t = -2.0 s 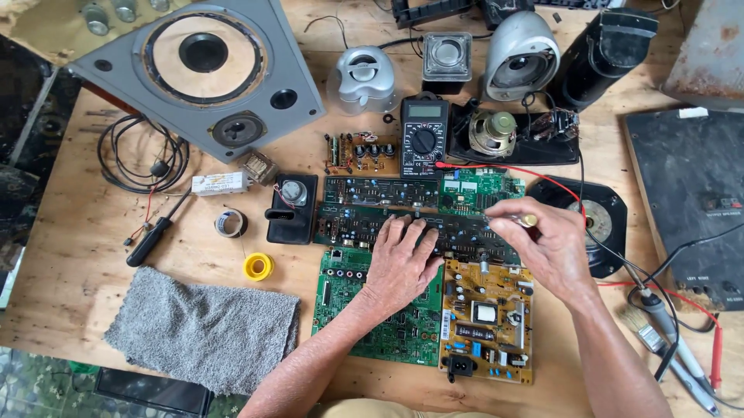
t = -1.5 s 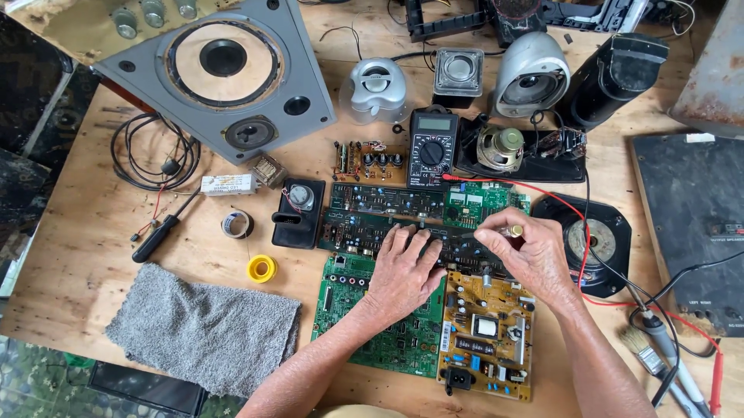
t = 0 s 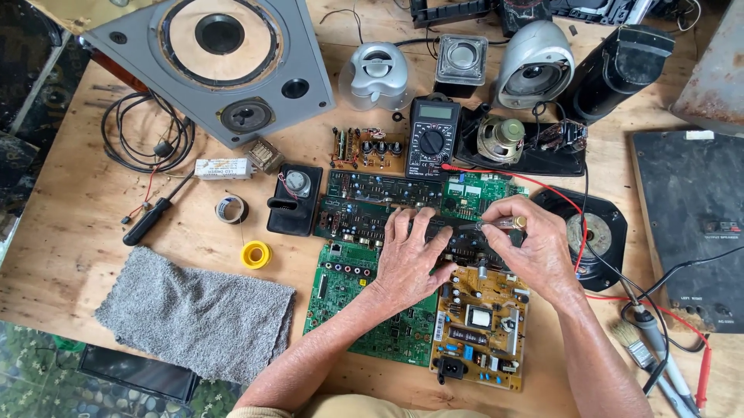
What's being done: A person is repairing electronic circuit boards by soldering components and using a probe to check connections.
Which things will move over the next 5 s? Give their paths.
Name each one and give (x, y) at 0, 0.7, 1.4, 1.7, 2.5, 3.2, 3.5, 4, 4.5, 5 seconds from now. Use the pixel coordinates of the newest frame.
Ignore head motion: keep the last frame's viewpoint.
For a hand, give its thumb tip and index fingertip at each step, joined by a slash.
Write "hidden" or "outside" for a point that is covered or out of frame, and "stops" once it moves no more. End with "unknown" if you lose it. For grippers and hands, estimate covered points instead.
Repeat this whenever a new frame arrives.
left hand: (453, 262)/(448, 229) (454, 262)/(446, 233) (452, 262)/(443, 240) (452, 261)/(440, 240) (435, 254)/(426, 257) (443, 260)/(440, 241) (438, 260)/(439, 243) (434, 257)/(440, 242) stops
right hand: (484, 226)/(486, 221) (482, 228)/(482, 224) (482, 229)/(482, 227) (483, 229)/(481, 226) (482, 230)/(479, 230) (476, 238)/(474, 239) (476, 232)/(478, 229) (473, 231)/(481, 225) (471, 229)/(483, 223) (474, 227)/(488, 225)

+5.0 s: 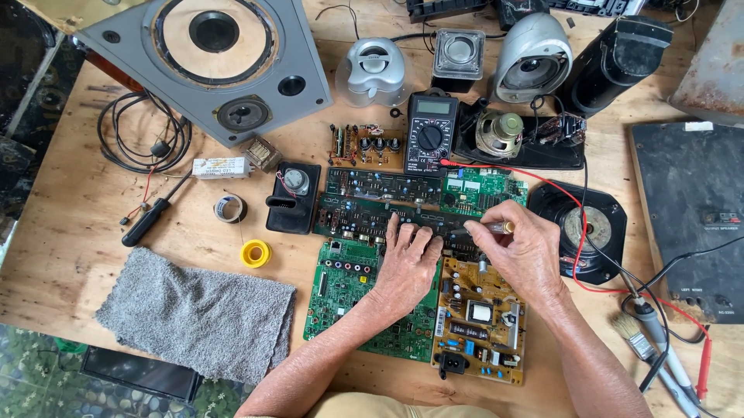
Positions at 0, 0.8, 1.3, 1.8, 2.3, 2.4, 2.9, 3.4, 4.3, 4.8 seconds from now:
clear tester screwdriver with brass cap: (484, 228) (481, 231) (483, 230) (482, 229) (500, 226) (510, 222) (496, 222) (491, 227) (489, 230) (485, 234)
right hand: (470, 223)/(485, 221) (466, 226)/(480, 226) (466, 223)/(481, 225) (467, 223)/(481, 224) (488, 218)/(501, 217) (496, 214)/(512, 214) (483, 216)/(491, 213) (475, 221)/(481, 223) (475, 225)/(478, 228) (476, 232)/(475, 233)

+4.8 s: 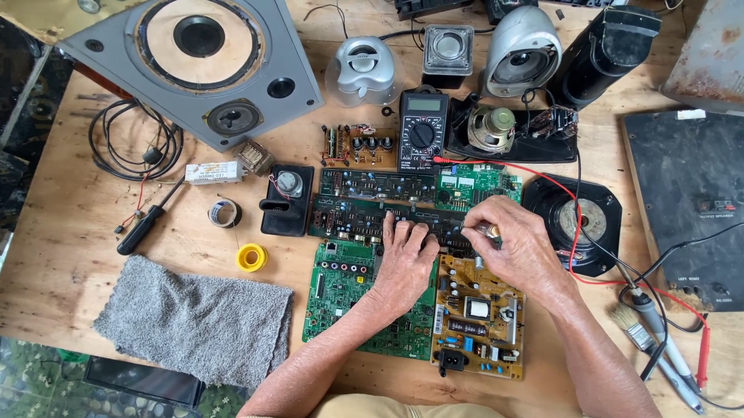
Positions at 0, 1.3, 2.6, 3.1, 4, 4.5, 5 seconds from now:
clear tester screwdriver with brass cap: (479, 230) (503, 224) (492, 215) (493, 215) (496, 212) (501, 220) (495, 222)
left hand: (426, 250)/(431, 239) (435, 249)/(433, 236) (438, 256)/(445, 241) stops
right hand: (470, 228)/(468, 229) (491, 219)/(492, 219) (483, 216)/(485, 210) (483, 215)/(486, 207) (487, 213)/(491, 204) (489, 223)/(492, 220) (487, 225)/(488, 221)

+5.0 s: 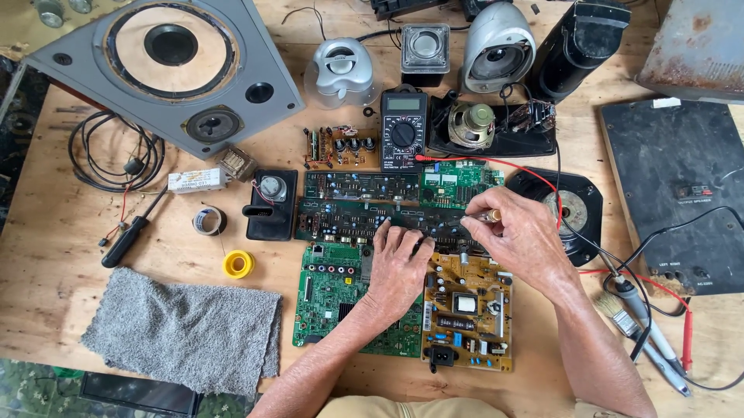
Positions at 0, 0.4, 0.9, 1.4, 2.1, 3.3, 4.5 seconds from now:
clear tester screwdriver with brass cap: (475, 217) (476, 220) (468, 225) (461, 226) (455, 236) (463, 231) (474, 231)
right hand: (468, 220)/(469, 217) (468, 223)/(470, 221) (461, 228)/(462, 225) (459, 230)/(458, 226) (456, 240)/(455, 236) (461, 236)/(460, 229) (470, 236)/(470, 232)

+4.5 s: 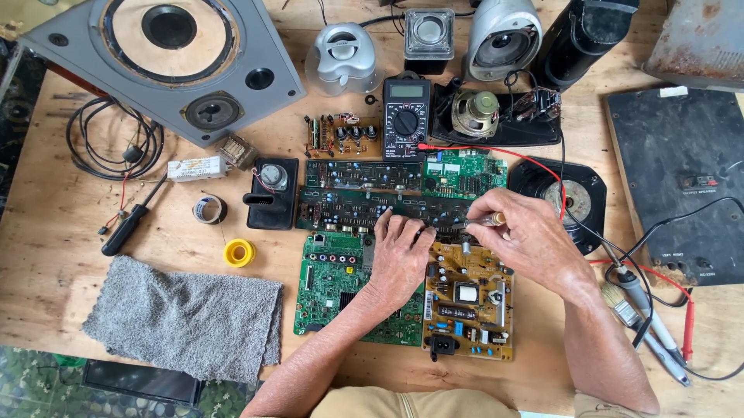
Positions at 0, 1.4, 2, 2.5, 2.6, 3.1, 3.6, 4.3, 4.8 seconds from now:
clear tester screwdriver with brass cap: (479, 222) (466, 225) (477, 228) (470, 234) (468, 233) (466, 228) (466, 231) (494, 233) (474, 226)
right hand: (475, 226)/(474, 222) (464, 229)/(464, 227) (472, 231)/(476, 229) (462, 229)/(469, 230) (460, 230)/(467, 230) (463, 226)/(467, 222) (462, 235)/(466, 230) (493, 231)/(495, 229) (467, 235)/(472, 219)

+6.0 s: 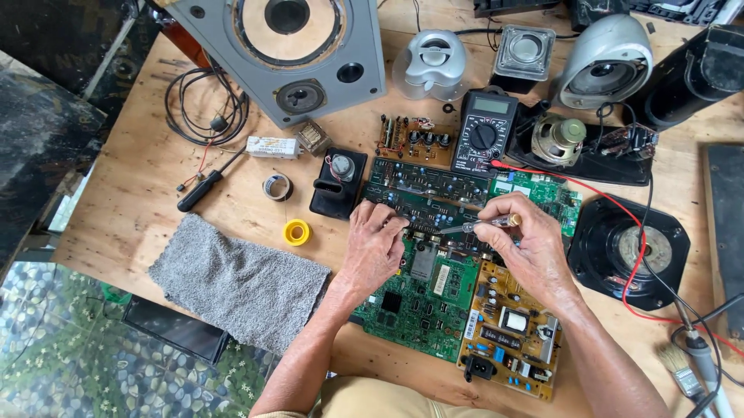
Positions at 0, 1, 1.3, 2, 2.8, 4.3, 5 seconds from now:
clear tester screwdriver with brass cap: (480, 225) (464, 221) (463, 221) (462, 224) (455, 232) (447, 233) (448, 230)
right hand: (478, 226)/(482, 214) (460, 219)/(460, 216) (460, 217)/(460, 216) (458, 224)/(457, 219) (453, 233)/(451, 229) (447, 238)/(447, 235) (449, 233)/(455, 222)

